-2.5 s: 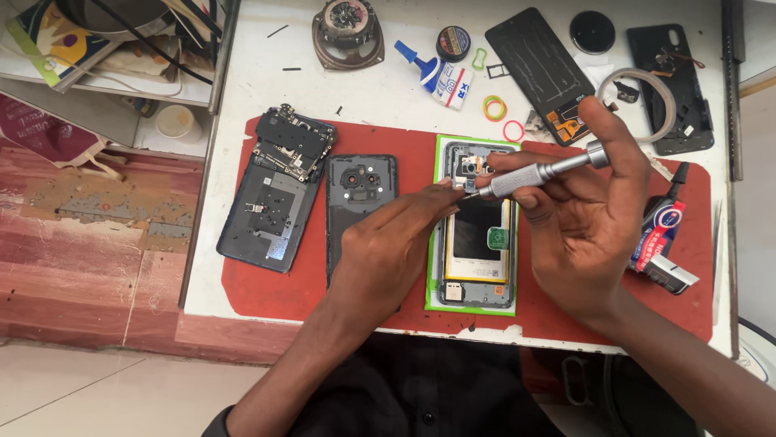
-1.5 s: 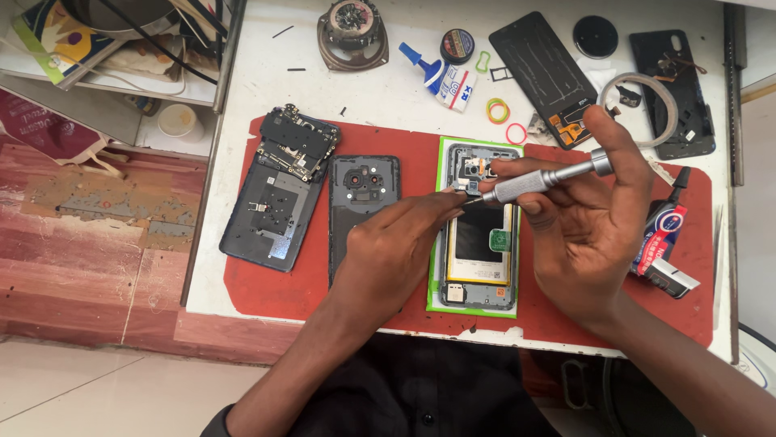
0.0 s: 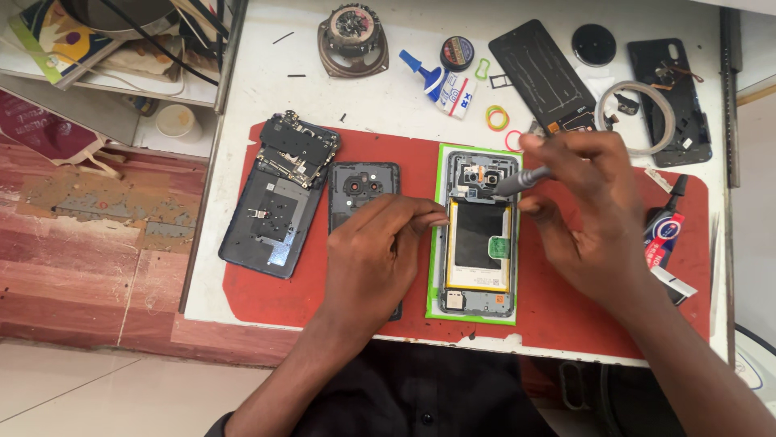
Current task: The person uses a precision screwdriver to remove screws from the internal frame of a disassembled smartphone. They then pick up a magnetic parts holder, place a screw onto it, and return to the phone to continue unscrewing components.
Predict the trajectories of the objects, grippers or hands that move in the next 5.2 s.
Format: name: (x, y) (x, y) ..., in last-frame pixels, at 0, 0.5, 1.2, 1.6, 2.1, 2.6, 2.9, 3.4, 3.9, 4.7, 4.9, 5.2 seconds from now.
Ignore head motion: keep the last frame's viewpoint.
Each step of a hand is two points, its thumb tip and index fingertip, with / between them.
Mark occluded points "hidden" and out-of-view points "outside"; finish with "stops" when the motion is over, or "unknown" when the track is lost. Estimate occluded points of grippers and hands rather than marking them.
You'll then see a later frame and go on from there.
silver precision screwdriver: (524, 180) (525, 178) (531, 179) (544, 191) (541, 194) (541, 193) (542, 191) (550, 164) (518, 140) (509, 151) (518, 150) (511, 186)
left hand: (424, 213)/(432, 211) (440, 220)/(441, 217) (448, 227)/(446, 220) (457, 229)/(451, 219) (458, 233)/(452, 220) (456, 238)/(455, 219) (458, 239)/(455, 220) (420, 208)/(427, 203) (428, 226)/(437, 219) (448, 250)/(449, 241) (447, 256)/(451, 245) (444, 255)/(452, 248)
right hand: (523, 196)/(533, 139) (517, 196)/(532, 137) (516, 194)/(543, 137) (524, 206)/(603, 124) (521, 211)/(596, 129) (521, 208)/(595, 127) (519, 208)/(597, 125) (535, 175)/(597, 103) (505, 149)/(542, 80) (495, 161)/(529, 90) (503, 159)/(543, 98) (498, 194)/(543, 132)

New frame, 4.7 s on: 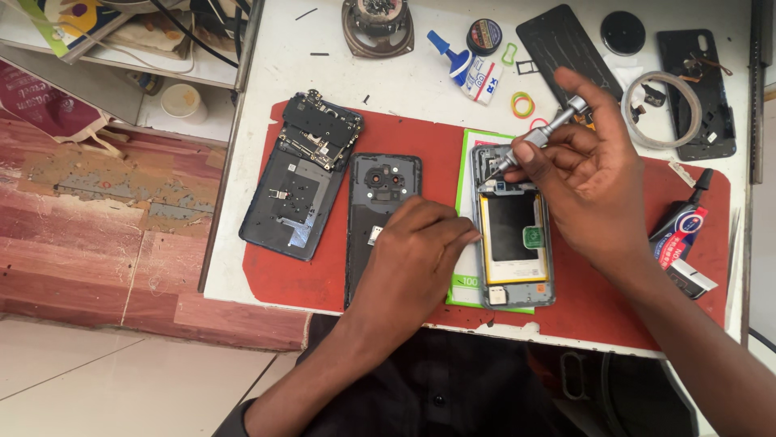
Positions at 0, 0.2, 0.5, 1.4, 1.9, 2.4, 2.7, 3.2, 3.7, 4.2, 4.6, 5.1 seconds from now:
silver precision screwdriver: (536, 140) (546, 139) (537, 176) (550, 163) (565, 172) (588, 169) (589, 170) (588, 170) (567, 168) (547, 148) stops
left hand: (471, 239)/(471, 230) (469, 245)/(473, 234) (466, 244)/(474, 237) (441, 282)/(465, 264) (453, 269)/(466, 241) (471, 280)/(485, 256) (467, 274)/(472, 263) (462, 281)/(481, 273) (471, 292)/(496, 290) (471, 288)/(489, 284) stops
right hand: (522, 150)/(561, 77) (530, 147)/(575, 85) (524, 183)/(572, 121) (535, 166)/(573, 107) (551, 177)/(610, 126) (577, 170)/(635, 129) (578, 169)/(634, 129) (579, 171)/(632, 129) (562, 171)/(610, 137) (548, 134)/(585, 96) (538, 138)/(582, 95) (535, 142)/(584, 101)

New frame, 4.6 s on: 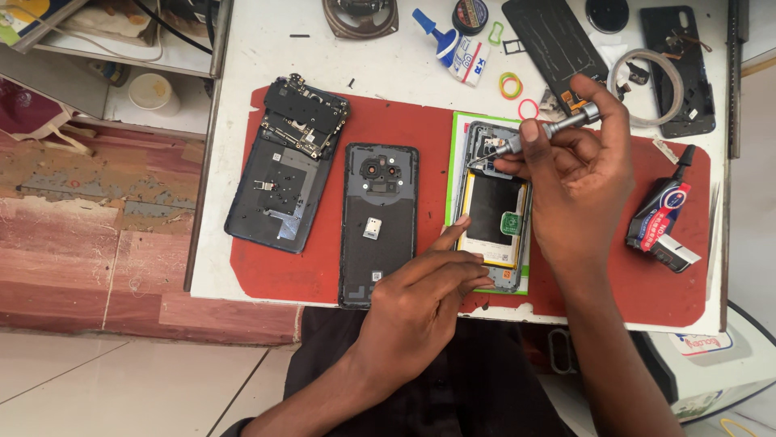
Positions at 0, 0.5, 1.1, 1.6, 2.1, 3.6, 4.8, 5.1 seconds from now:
silver precision screwdriver: (536, 136) (537, 136) (539, 137) (493, 148) (493, 138) (544, 145) (543, 83) (561, 74)
left hand: (465, 280)/(482, 276) (464, 278)/(480, 276) (461, 278)/(478, 277) (462, 281)/(481, 279) (439, 204)/(454, 193) (451, 194)/(446, 190) (479, 234)/(468, 221) (478, 232)/(467, 220)
right hand: (530, 124)/(574, 79) (527, 129)/(576, 85) (521, 131)/(577, 84) (514, 161)/(494, 113) (515, 147)/(474, 101) (517, 168)/(605, 59) (519, 95)/(579, 19) (530, 88)/(595, 16)

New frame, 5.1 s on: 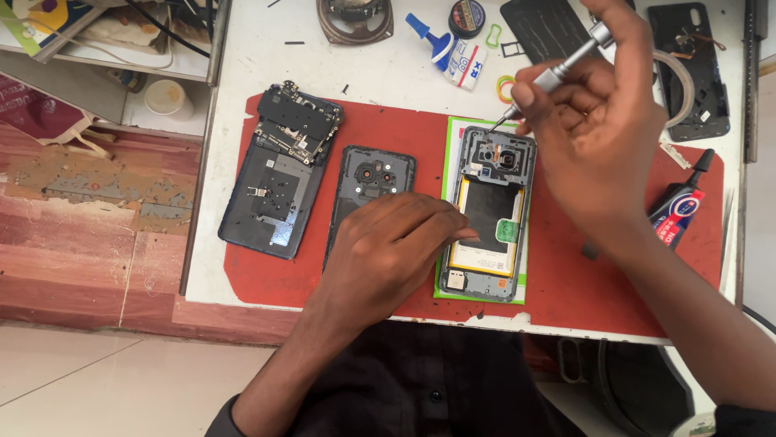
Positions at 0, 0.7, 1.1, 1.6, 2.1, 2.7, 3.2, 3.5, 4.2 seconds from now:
silver precision screwdriver: (550, 79) (537, 82) (540, 80) (540, 82) (543, 82) (548, 81) (542, 81) (549, 82) (534, 90)
left hand: (466, 238)/(454, 225) (462, 249)/(461, 234) (466, 248)/(458, 232) (464, 235)/(449, 224) (459, 185)/(468, 154) (463, 183)/(464, 158) (462, 181)/(465, 158) (458, 181)/(470, 156) (465, 181)/(460, 153)
right hand: (520, 93)/(583, 19) (517, 80)/(552, 28) (519, 79)/(557, 25) (518, 80)/(560, 25) (512, 86)/(572, 13) (518, 84)/(581, 10) (509, 84)/(570, 16) (525, 80)/(581, 16) (500, 106)/(557, 26)

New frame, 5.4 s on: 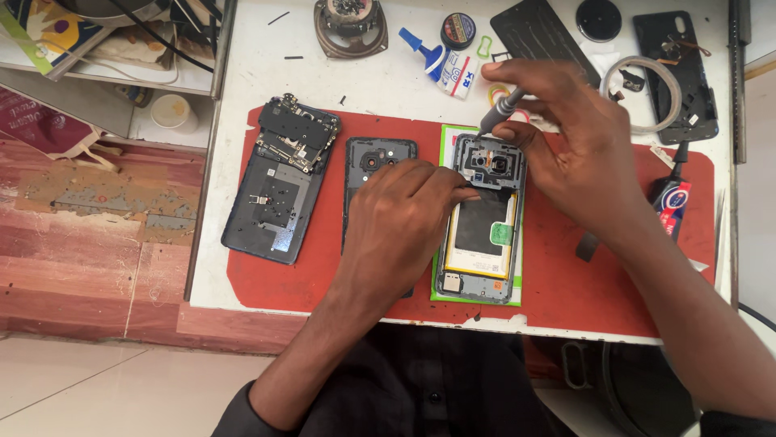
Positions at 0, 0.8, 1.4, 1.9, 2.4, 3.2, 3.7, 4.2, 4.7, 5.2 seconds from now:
silver precision screwdriver: (501, 110) (548, 131) (547, 133) (548, 134) (589, 107) (584, 115) (580, 117) (572, 120) (560, 124) (554, 123)
left hand: (473, 197)/(447, 195) (459, 186)/(448, 177) (457, 189)/(452, 174) (456, 184)/(449, 180) (454, 195)/(454, 189) (461, 207)/(455, 195) (462, 206)/(455, 196) (460, 208)/(456, 200) (466, 213)/(451, 208) (469, 213)/(455, 207)
right hand: (503, 122)/(501, 72) (530, 146)/(613, 57) (523, 149)/(601, 59) (526, 151)/(605, 70) (570, 120)/(645, 48) (566, 120)/(628, 61) (562, 124)/(619, 64) (558, 125)/(595, 66) (556, 133)/(578, 73) (563, 133)/(572, 73)

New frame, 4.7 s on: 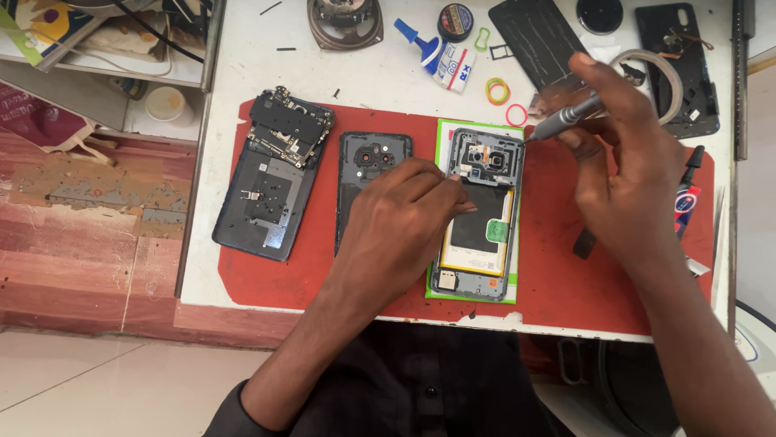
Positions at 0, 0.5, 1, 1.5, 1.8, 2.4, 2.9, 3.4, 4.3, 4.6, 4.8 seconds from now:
silver precision screwdriver: (566, 118) (560, 117) (596, 117) (547, 154) (553, 149) (562, 120) (558, 122) (530, 147) (528, 148) (536, 141) (560, 142)
left hand: (468, 209)/(453, 203) (471, 209)/(457, 203) (473, 204)/(455, 197) (475, 205)/(457, 195) (474, 205)/(457, 195) (472, 204)/(455, 196) (466, 205)/(458, 195) (471, 206)/(455, 196) (457, 192)/(452, 183) stops
right hand: (562, 127)/(586, 64) (569, 127)/(580, 64) (567, 133)/(659, 54) (534, 169)/(591, 87) (539, 161)/(608, 74) (547, 129)/(605, 56) (541, 131)/(600, 54) (539, 153)/(550, 98) (536, 160)/(539, 108) (536, 152)/(565, 85) (559, 155)/(623, 74)

